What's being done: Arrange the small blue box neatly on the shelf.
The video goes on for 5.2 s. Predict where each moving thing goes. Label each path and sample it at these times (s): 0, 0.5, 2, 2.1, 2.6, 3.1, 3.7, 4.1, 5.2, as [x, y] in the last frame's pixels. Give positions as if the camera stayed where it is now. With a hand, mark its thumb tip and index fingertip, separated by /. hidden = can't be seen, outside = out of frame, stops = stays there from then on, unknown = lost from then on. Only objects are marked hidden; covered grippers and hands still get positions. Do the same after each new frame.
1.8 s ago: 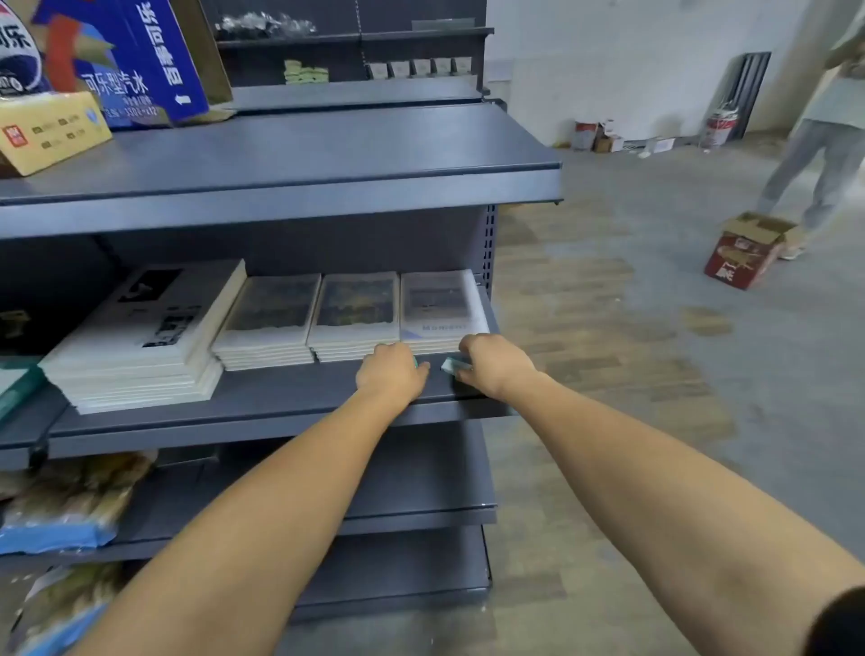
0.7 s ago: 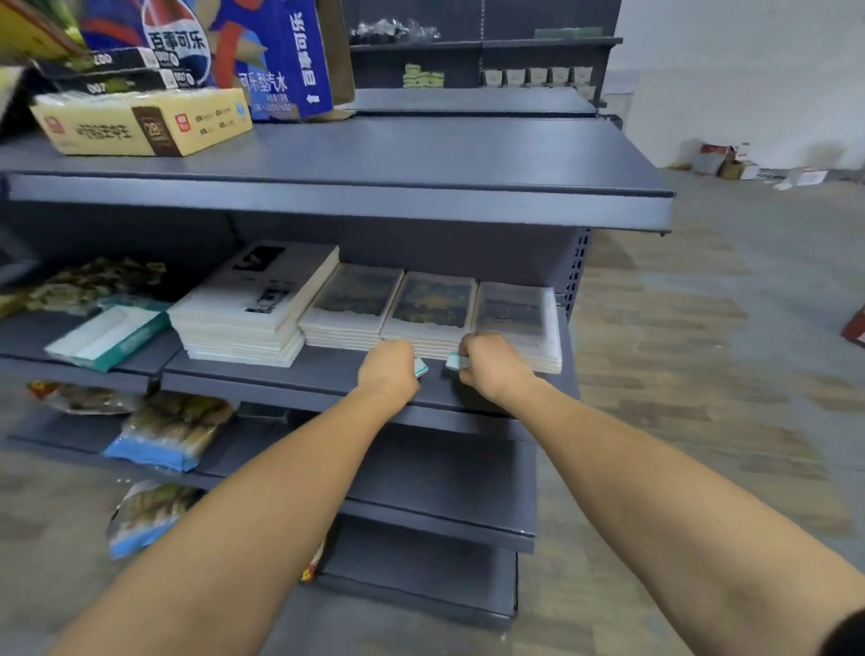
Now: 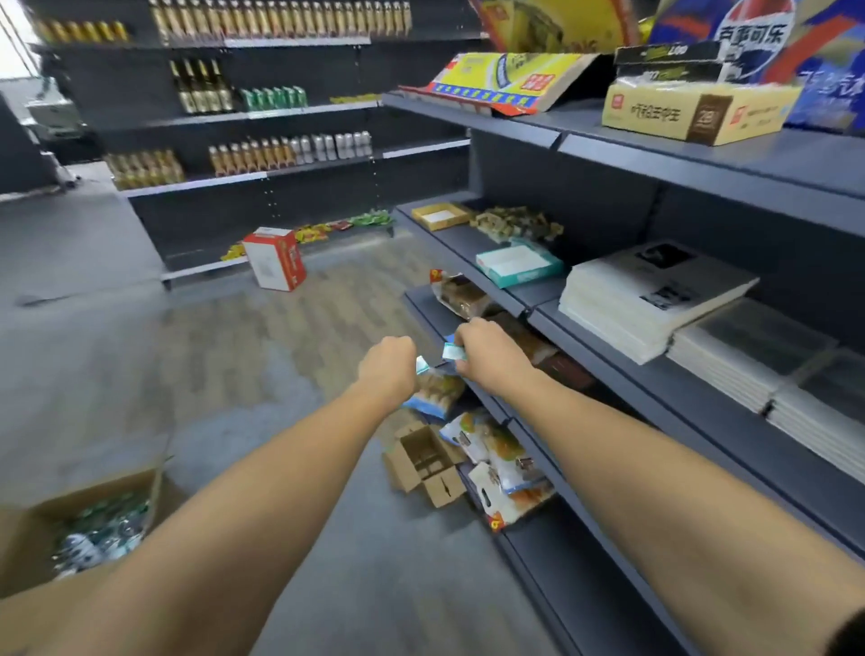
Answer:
small blue box: [453, 350] [368, 325] [310, 243] [311, 238] [307, 223] [313, 216] [409, 196] [473, 211] [510, 232]
small blue box: [420, 364] [338, 341] [293, 249] [293, 242] [288, 223] [293, 216] [394, 194] [455, 205] [487, 227]
left hand: [408, 376]/[403, 362] [325, 353]/[320, 340] [283, 257]/[281, 252] [284, 250]/[282, 246] [280, 230]/[279, 227] [286, 223]/[284, 219] [386, 200]/[389, 197] [449, 212]/[454, 209] [483, 234]/[487, 233]
right hand: [456, 356]/[461, 337] [372, 329]/[375, 313] [315, 245]/[316, 238] [315, 239]/[317, 232] [311, 225]/[312, 218] [315, 219]/[319, 212] [406, 197]/[414, 192] [470, 215]/[479, 211] [503, 235]/[514, 223]

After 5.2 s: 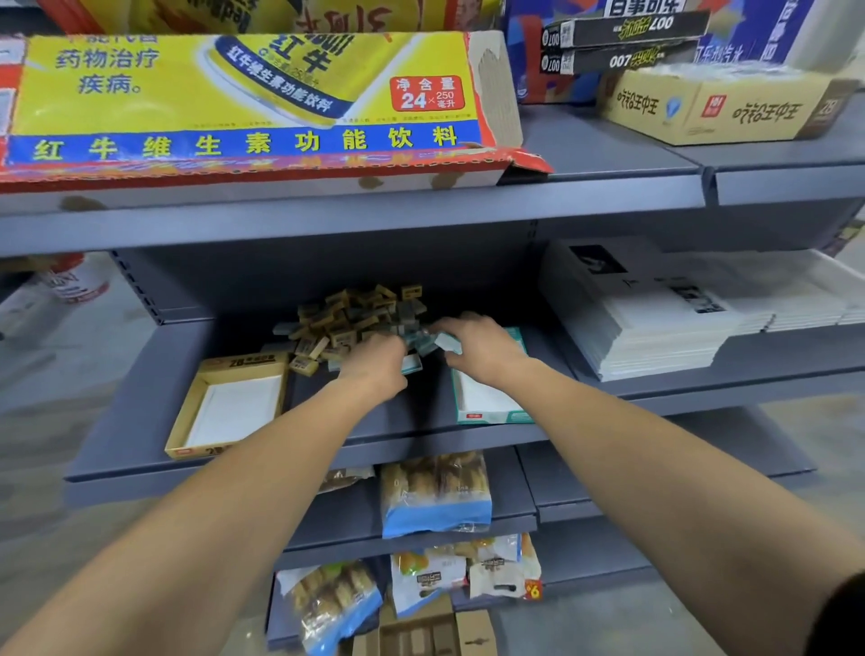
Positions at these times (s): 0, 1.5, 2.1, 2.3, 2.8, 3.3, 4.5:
small blue box: [447, 344] [484, 370] [486, 387] [486, 391] [490, 404] [489, 401] hidden
small blue box: [411, 364] [410, 382] [401, 388] [399, 390] [391, 395] [391, 395] [407, 391]
left hand: [392, 376]/[395, 370] [382, 389]/[397, 381] [422, 402]/[426, 386] [446, 424]/[439, 403] [471, 417]/[452, 410] [474, 412]/[453, 401] [392, 402]/[384, 399]
right hand: [446, 356]/[431, 328] [480, 364]/[477, 361] [485, 377]/[481, 374] [485, 381]/[480, 378] [486, 394]/[482, 393] [494, 394]/[482, 397] [419, 394]/[403, 380]

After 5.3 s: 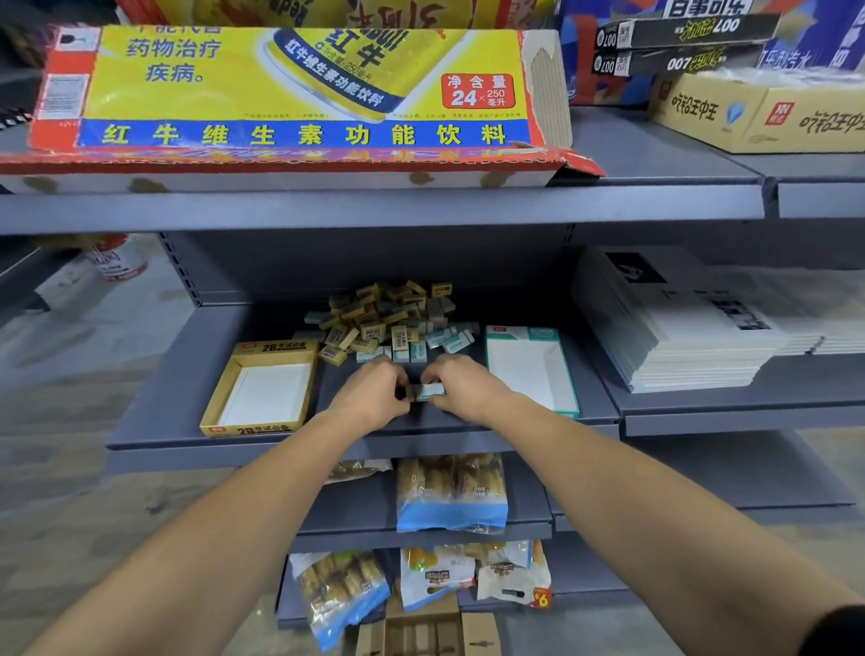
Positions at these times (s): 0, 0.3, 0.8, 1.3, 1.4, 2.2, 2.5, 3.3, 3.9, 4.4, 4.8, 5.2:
small blue box: [428, 391] [438, 375] [550, 361] [563, 396] [561, 397] [550, 410] [554, 398] hidden hidden hidden hidden hidden
small blue box: hidden hidden hidden hidden hidden hidden hidden [459, 342] [450, 348] [448, 360] [448, 376] [430, 351]
left hand: [407, 400]/[405, 381] [397, 390]/[395, 379] [456, 382]/[454, 387] [468, 389]/[467, 391] [465, 390]/[465, 393] [464, 390]/[463, 393] [460, 383]/[460, 389] [400, 368]/[398, 365] [397, 354]/[400, 342] [392, 362]/[394, 358] [391, 376]/[394, 372] [389, 368]/[392, 361]
right hand: [432, 394]/[422, 374] [443, 379]/[436, 358] [551, 367]/[542, 350] [567, 393]/[559, 385] [565, 393]/[556, 387] [548, 413]/[554, 415] [556, 399]/[556, 402] [466, 364]/[457, 348] [474, 348]/[448, 340] [458, 362]/[442, 349] [459, 375]/[442, 362] [445, 359]/[430, 336]

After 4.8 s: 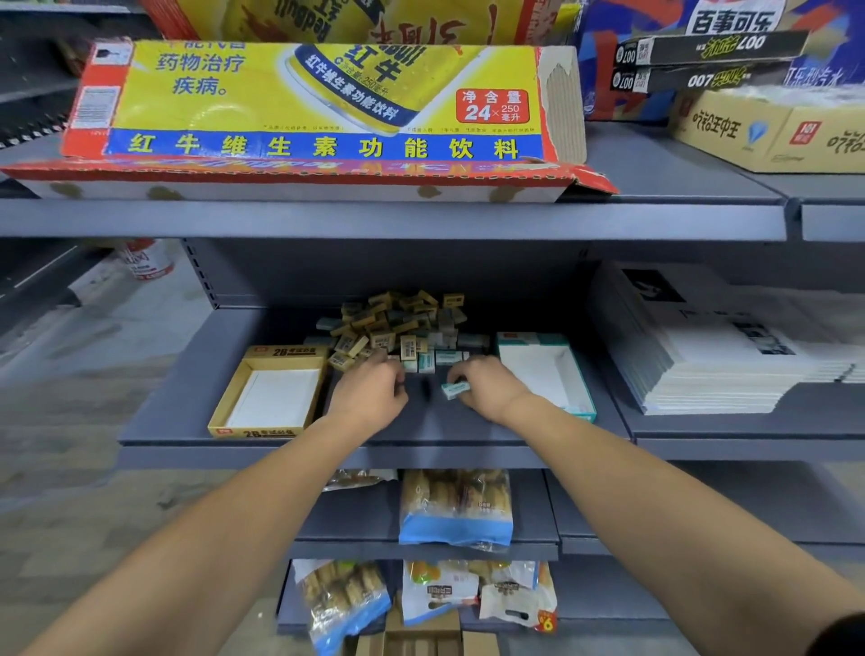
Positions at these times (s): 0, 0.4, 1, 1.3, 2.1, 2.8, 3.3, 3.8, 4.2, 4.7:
small blue box: [456, 388] [437, 362] [440, 362] [432, 371] [532, 362] [530, 397] [530, 403] hidden hidden hidden
left hand: [398, 385]/[401, 382] [396, 378]/[399, 370] [402, 380]/[403, 365] [420, 390]/[414, 361] [476, 376]/[475, 359] [464, 386]/[468, 378] [467, 386]/[470, 378] [401, 384]/[407, 375] [392, 372]/[397, 364] [399, 366]/[403, 360]
right hand: [466, 388]/[449, 373] [452, 371]/[438, 347] [434, 373]/[438, 345] [430, 363]/[440, 368] [538, 364]/[530, 351] [538, 395]/[528, 391] [552, 394]/[531, 401] [467, 372]/[454, 360] [461, 363]/[451, 348] [464, 365]/[454, 361]

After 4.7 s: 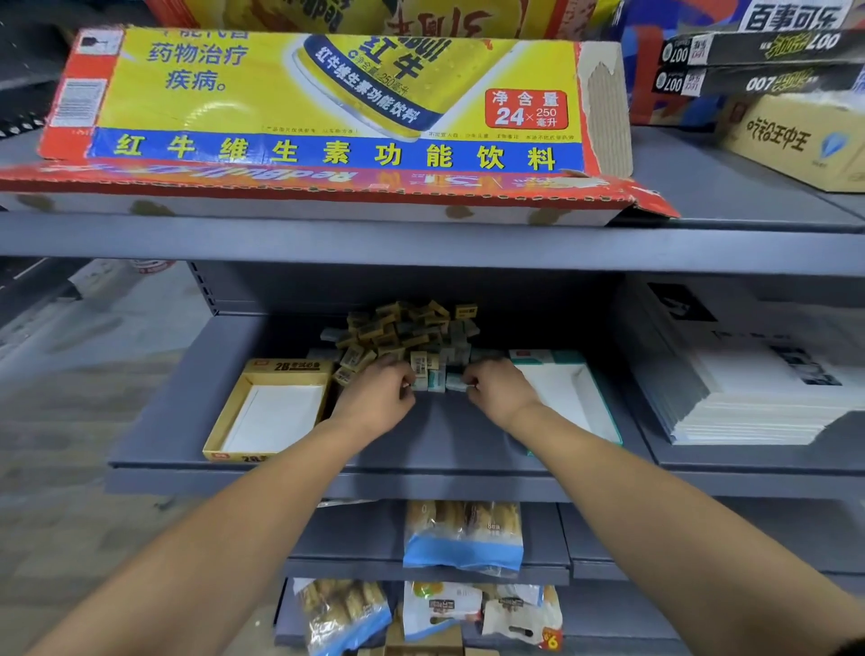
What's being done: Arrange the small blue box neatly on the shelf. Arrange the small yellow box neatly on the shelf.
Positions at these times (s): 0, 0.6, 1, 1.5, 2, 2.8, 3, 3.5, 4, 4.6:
small blue box: [458, 383] [459, 386] [459, 401] [460, 391] [486, 400] [582, 424] [582, 424] [573, 429] [578, 427] [583, 425]
left hand: [408, 386]/[413, 379] [436, 397]/[435, 387] [443, 394]/[439, 383] [451, 406]/[443, 379] [473, 406]/[466, 390] [496, 406]/[496, 398] [492, 406]/[491, 401] [492, 409]/[492, 405] [473, 414]/[471, 406] [385, 415]/[383, 404]
right hand: [478, 386]/[466, 380] [471, 394]/[456, 369] [466, 399]/[461, 385] [459, 403]/[476, 380] [488, 405]/[476, 391] [593, 419]/[574, 420] [596, 420]/[577, 424] [588, 424]/[577, 431] [552, 399]/[535, 381] [442, 412]/[431, 391]

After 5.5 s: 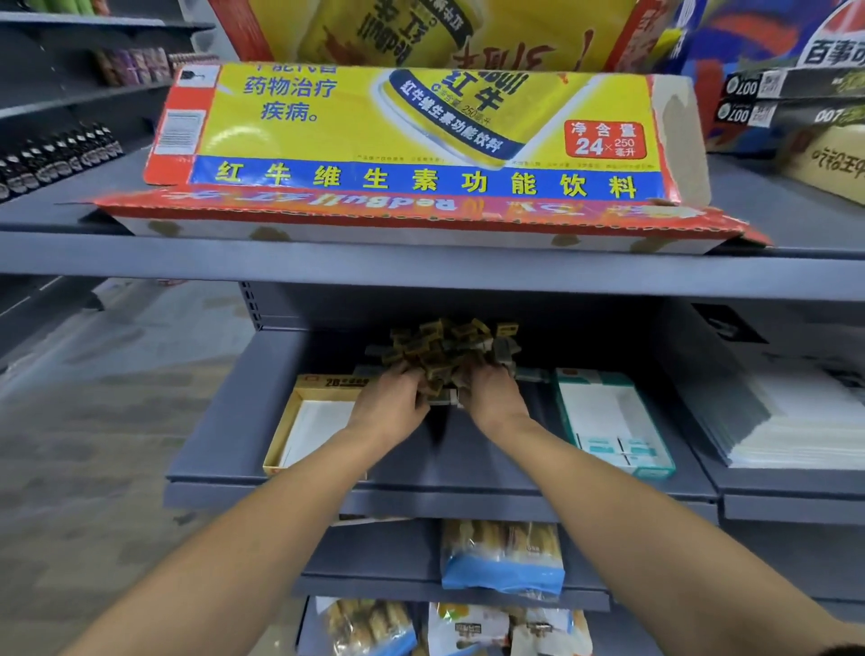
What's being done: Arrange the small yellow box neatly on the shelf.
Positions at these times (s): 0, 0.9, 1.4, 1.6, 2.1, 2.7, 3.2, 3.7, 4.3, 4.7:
small yellow box: hidden [493, 390] [493, 387] [478, 382] [334, 411] [286, 460] [278, 457] [281, 455] stops
left hand: [422, 395]/[423, 386] [485, 396]/[486, 366] [484, 391]/[486, 366] [469, 391]/[467, 366] [272, 416]/[271, 399] [227, 449]/[228, 430] [223, 449]/[227, 430] [318, 406]/[316, 390] [457, 397]/[459, 377] [450, 401]/[456, 379]
right hand: [467, 384]/[466, 368] [507, 376]/[502, 377] [506, 397]/[502, 378] [488, 394]/[484, 375] [340, 416]/[335, 403] [297, 461]/[292, 454] [281, 467]/[279, 452] [347, 419]/[344, 399] [490, 408]/[481, 387] [476, 417]/[489, 408]

